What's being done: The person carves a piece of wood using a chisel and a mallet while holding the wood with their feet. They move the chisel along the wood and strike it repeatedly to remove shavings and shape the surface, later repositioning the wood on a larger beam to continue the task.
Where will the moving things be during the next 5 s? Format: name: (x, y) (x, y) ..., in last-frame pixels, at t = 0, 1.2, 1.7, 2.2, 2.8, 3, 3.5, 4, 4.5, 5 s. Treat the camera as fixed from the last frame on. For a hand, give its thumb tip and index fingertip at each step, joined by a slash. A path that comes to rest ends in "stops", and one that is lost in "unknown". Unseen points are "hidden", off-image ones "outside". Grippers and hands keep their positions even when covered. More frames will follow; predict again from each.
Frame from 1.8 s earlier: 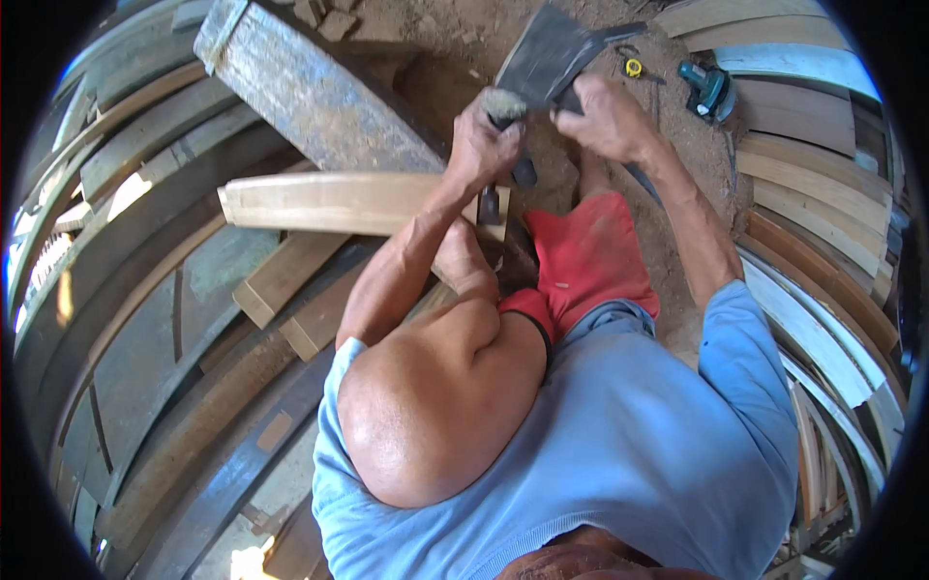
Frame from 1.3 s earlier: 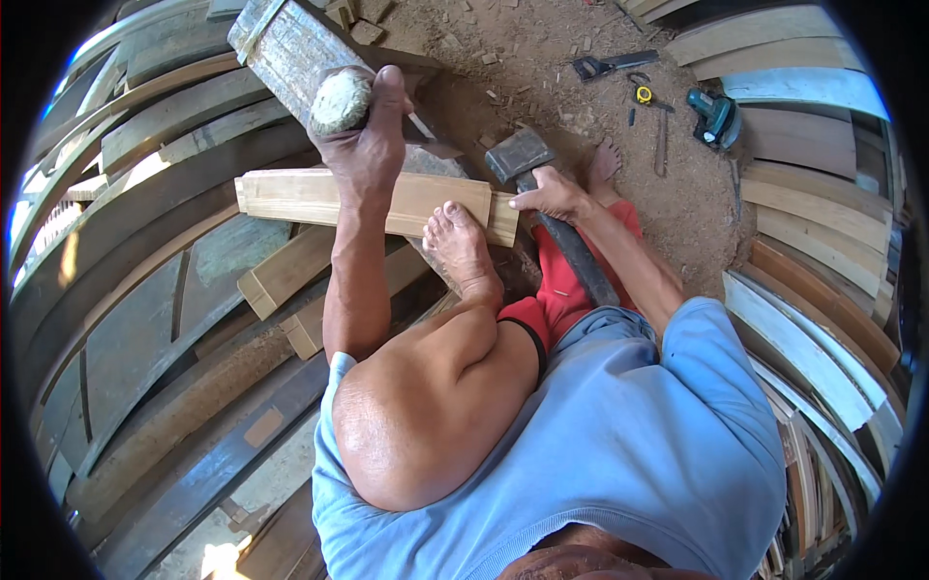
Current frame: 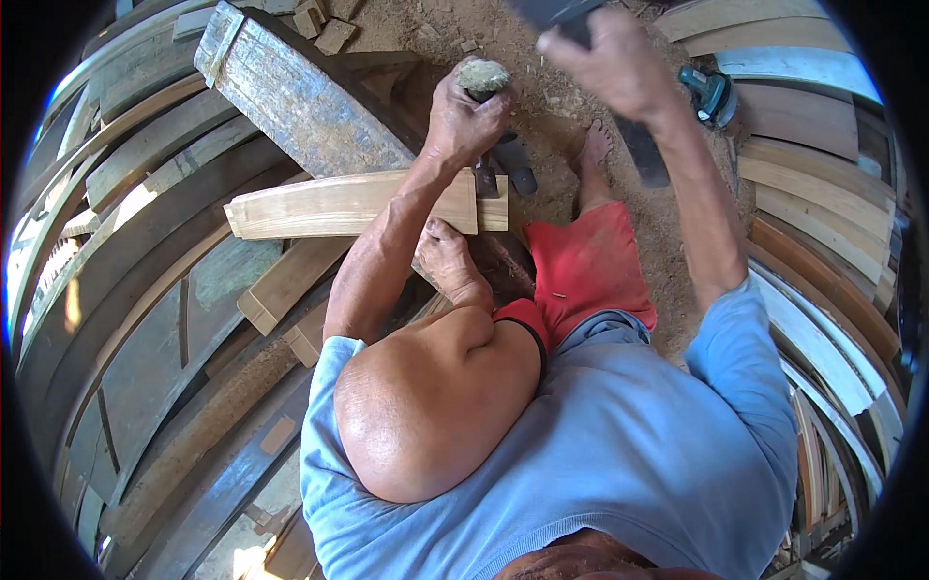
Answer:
light wooden plank with tenon: (366, 204) (366, 204) (366, 204) (366, 204) (366, 204) (366, 204) (357, 196) (320, 180) (326, 159) (330, 174)
chisel with frayed handle end: (483, 116) (486, 151) (456, 96) (488, 104) (564, 169) (560, 196) (625, 212) (652, 238) (623, 265) (614, 256)
dark square-headed mallet: (602, 58) (588, 66) (625, 32) (611, 36) (592, 201) (581, 207) (635, 233) (659, 244) (637, 270) (629, 263)
left hand: (515, 87)/(504, 90) (508, 112)/(496, 109) (492, 65)/(476, 76) (510, 72)/(504, 66) (571, 197)/(566, 165) (589, 247)/(606, 228) (493, 216)/(502, 146) (469, 176)/(474, 146) (438, 174)/(430, 143) (435, 185)/(432, 166)
right hand: (549, 48)/(571, 42) (539, 60)/(550, 46) outside (538, 4)/(560, 14) (566, 137)/(553, 138) (568, 151)/(540, 154) (625, 184)/(610, 172) (655, 211)/(642, 197) (624, 248)/(619, 244) (608, 243)/(608, 239)

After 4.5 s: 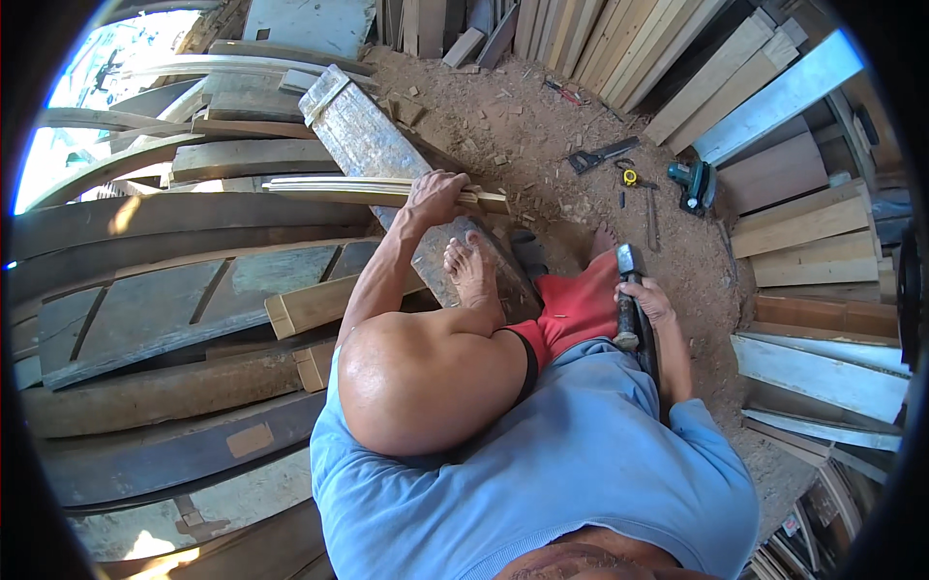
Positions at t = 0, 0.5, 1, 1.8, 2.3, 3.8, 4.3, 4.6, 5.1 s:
light wooden plank with tenon: (386, 190) (387, 202) (386, 208) (387, 208) (382, 209) (399, 232) stops
chisel with frayed handle end: (626, 304) (617, 300) (609, 297) (579, 265) (560, 271) (485, 160) (496, 193) stops
dark square-headed mallet: (639, 307) (631, 305) (623, 297) (591, 263) (574, 267) (563, 223) (586, 200) stops
left hand: (469, 212)/(466, 187) (466, 220)/(465, 202) (460, 230)/(465, 213) (455, 245)/(467, 225) (456, 255)/(466, 226) (506, 154)/(500, 147) (518, 159)/(509, 162) (516, 157)/(508, 160) (500, 161)/(497, 156)
right hand: (623, 284)/(620, 288) (610, 285)/(610, 288) (599, 281)/(601, 281) (567, 240)/(563, 244) (546, 248)/(545, 250) (534, 179)/(529, 197) (561, 167)/(564, 180) (568, 167)/(570, 182) (562, 169)/(561, 179)

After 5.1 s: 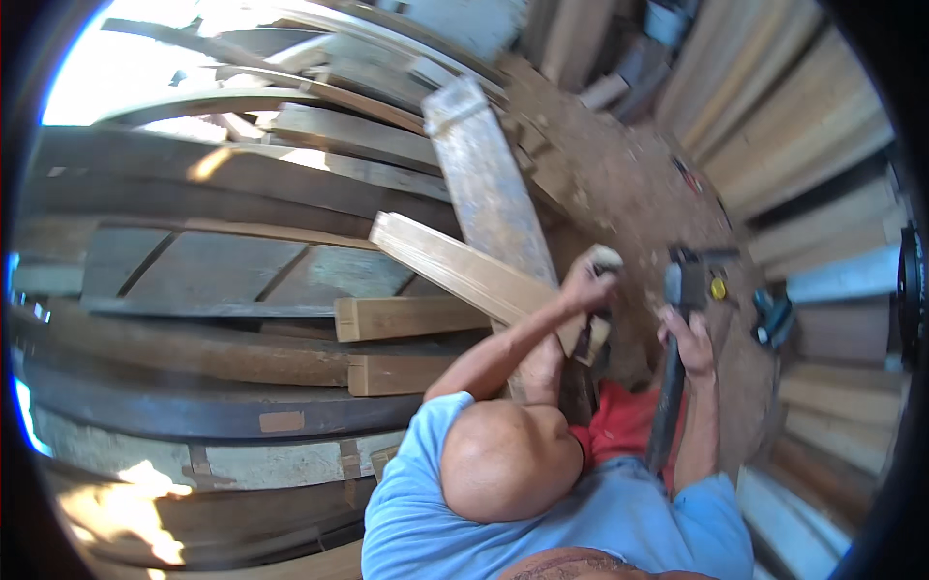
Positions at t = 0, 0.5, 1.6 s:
dark square-headed mallet: (676, 348) (689, 315) (693, 261)
left hand: (613, 265)/(612, 259) (617, 262)/(610, 264) (630, 278)/(626, 268)
right hand: (667, 307)/(661, 311) (675, 296)/(673, 294) (664, 261)/(668, 253)

